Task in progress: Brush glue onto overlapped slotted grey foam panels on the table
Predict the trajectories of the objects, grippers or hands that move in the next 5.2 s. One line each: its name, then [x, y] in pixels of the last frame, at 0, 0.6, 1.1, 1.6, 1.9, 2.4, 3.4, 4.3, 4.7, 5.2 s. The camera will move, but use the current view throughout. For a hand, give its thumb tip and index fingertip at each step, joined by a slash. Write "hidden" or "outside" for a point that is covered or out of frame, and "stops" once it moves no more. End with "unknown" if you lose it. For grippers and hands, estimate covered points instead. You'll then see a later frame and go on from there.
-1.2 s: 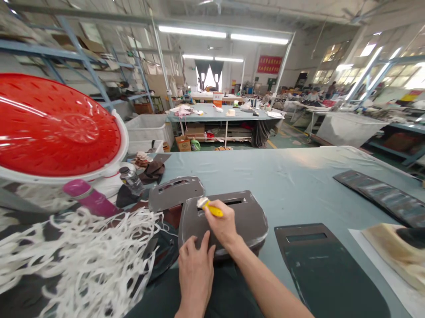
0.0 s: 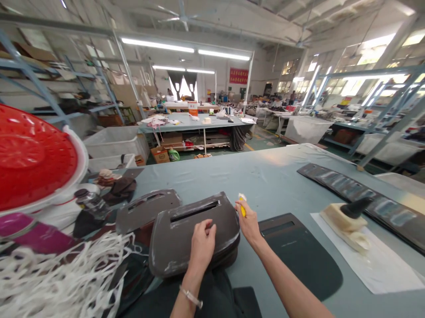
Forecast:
yellow glue brush: [242, 206] [241, 218] [311, 231] [343, 247] [337, 245] [334, 246] [328, 240] [331, 240] [330, 239] [328, 234]
slotted grey foam panel: [193, 233] [203, 234] [299, 265] [314, 265] [309, 260] [309, 261] [306, 258] [307, 259] [309, 260] [307, 255]
left hand: [213, 225]/[212, 222] [215, 217]/[213, 215] [272, 252]/[262, 240] [287, 263]/[276, 267] [282, 261]/[271, 262] [277, 261]/[270, 262] [276, 261]/[268, 259] [273, 248]/[266, 243] [274, 248]/[264, 239] [272, 246]/[262, 240]
right hand: [237, 206]/[233, 203] [235, 219]/[230, 217] [308, 229]/[303, 230] [334, 249]/[336, 250] [330, 247]/[330, 248] [326, 248]/[328, 248] [323, 244]/[323, 243] [320, 244]/[325, 241] [323, 246]/[326, 241] [322, 240]/[323, 237]

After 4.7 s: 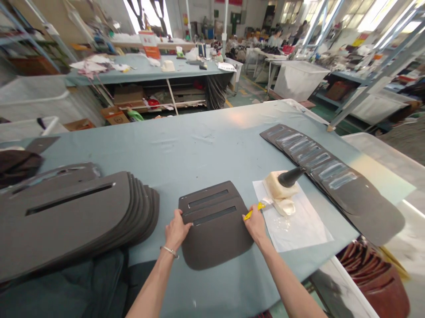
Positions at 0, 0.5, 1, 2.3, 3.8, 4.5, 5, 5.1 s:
yellow glue brush: [255, 209] [254, 205] [253, 206] [213, 248] [320, 221] [233, 227] [116, 234] outside
slotted grey foam panel: [218, 234] [217, 230] [216, 229] [174, 224] stops
dark green fabric piece: hidden hidden hidden [187, 304] hidden [228, 254] [145, 269] [145, 269]
left hand: [190, 222]/[183, 214] [188, 221]/[179, 215] [189, 221]/[179, 215] [166, 284]/[168, 280] unknown
right hand: [246, 216]/[249, 212] [246, 211]/[247, 208] [245, 212]/[247, 208] [208, 265]/[207, 265] [314, 220]/[310, 217] unknown

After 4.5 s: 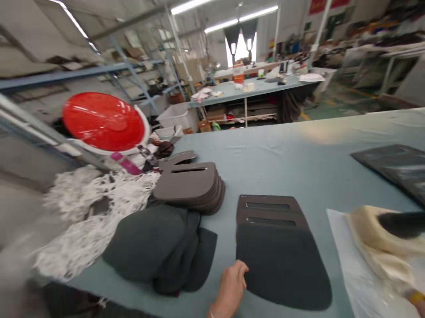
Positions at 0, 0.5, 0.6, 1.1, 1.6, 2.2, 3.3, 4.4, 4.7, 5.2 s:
yellow glue brush: [297, 233] [216, 195] [175, 183] [155, 163] [204, 181] [190, 198] [205, 165] [241, 219] [321, 276] [339, 273]
slotted grey foam panel: [186, 182] [186, 182] [186, 182] [186, 182] [186, 182] [186, 182] [186, 182] [204, 220] [256, 258] [267, 268]
dark green fabric piece: [282, 263] [221, 228] [221, 228] [221, 228] [221, 228] [221, 228] [221, 228] [221, 228] hidden hidden
left hand: [245, 269]/[249, 273] [174, 204]/[175, 196] [172, 201]/[171, 191] [168, 199]/[169, 191] [167, 197]/[171, 190] [151, 182]/[160, 179] [168, 181]/[171, 182] [163, 200]/[170, 194] [220, 244]/[221, 245] [241, 252]/[234, 243]

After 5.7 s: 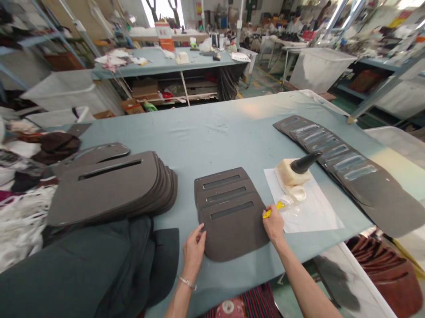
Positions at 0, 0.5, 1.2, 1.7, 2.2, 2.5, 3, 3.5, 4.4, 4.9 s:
yellow glue brush: [273, 210] [273, 210] [272, 207] [262, 186] [262, 184] [262, 183] [249, 155] [244, 157] [238, 182] [230, 213]
slotted grey foam panel: [226, 193] [226, 193] [226, 193] [226, 193] [226, 193] [225, 193] [218, 168] stops
slotted grey foam panel: [234, 227] [234, 227] [234, 227] [235, 227] [235, 227] [235, 225] [226, 191] [225, 189] [222, 176] [222, 176]
slotted grey foam panel with lining: [220, 179] [220, 179] [220, 179] [220, 179] [220, 179] [221, 178] [213, 156] stops
dark green fabric piece: hidden hidden hidden hidden hidden hidden hidden hidden [73, 284] [215, 244]
left hand: [204, 232]/[202, 225] [204, 231]/[202, 225] [204, 232]/[202, 224] [202, 209]/[192, 205] [205, 207]/[195, 203] [203, 205]/[192, 199] [200, 177]/[190, 172] [199, 176]/[196, 172] [91, 276]/[90, 280] [191, 237]/[186, 231]
right hand: [266, 211]/[267, 210] [266, 211]/[267, 210] [265, 212]/[266, 210] [255, 192]/[257, 188] [254, 192]/[255, 186] [254, 192]/[255, 187] [241, 164]/[241, 160] [241, 166]/[240, 164] [225, 194]/[232, 193] [223, 226]/[224, 223]

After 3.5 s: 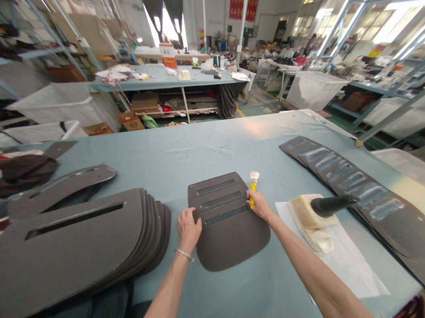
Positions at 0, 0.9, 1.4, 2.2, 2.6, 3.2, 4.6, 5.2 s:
yellow glue brush: [253, 190] [252, 237] [244, 292] [273, 217] [275, 214] outside outside outside
slotted grey foam panel: [231, 232] [226, 213] stops
dark green fabric piece: hidden outside outside [237, 255] [237, 255] [242, 243] stops
left hand: [198, 218]/[195, 211] outside outside [207, 270]/[198, 258] [207, 264]/[197, 255] outside/[230, 312] unknown
right hand: [250, 201]/[249, 199] [235, 256]/[243, 251] [235, 317]/[235, 314] [266, 229]/[264, 224] [263, 223]/[264, 220] outside outside/[28, 314] outside

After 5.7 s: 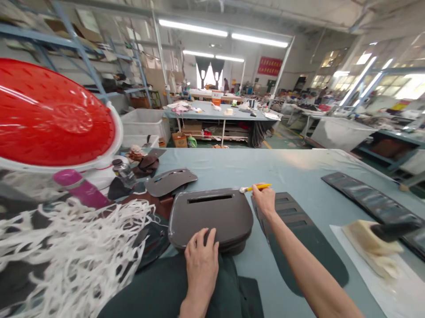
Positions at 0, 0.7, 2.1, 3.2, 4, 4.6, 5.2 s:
yellow glue brush: [255, 188] [214, 254] [258, 198] [290, 221] [352, 244] [343, 242] [342, 242]
slotted grey foam panel: [211, 216] [211, 216] [211, 216] [244, 251] [309, 264] [306, 262] [303, 262]
left hand: [214, 243]/[216, 229] [179, 225]/[184, 219] [204, 226]/[203, 222] [246, 245]/[241, 228] [298, 263]/[284, 263] [288, 261]/[281, 263] [286, 262]/[281, 264]
right hand: [257, 187]/[254, 190] [214, 256]/[211, 253] [255, 198]/[253, 194] [287, 218]/[283, 219] [345, 246]/[342, 245] [335, 243]/[336, 243] [337, 244]/[336, 242]

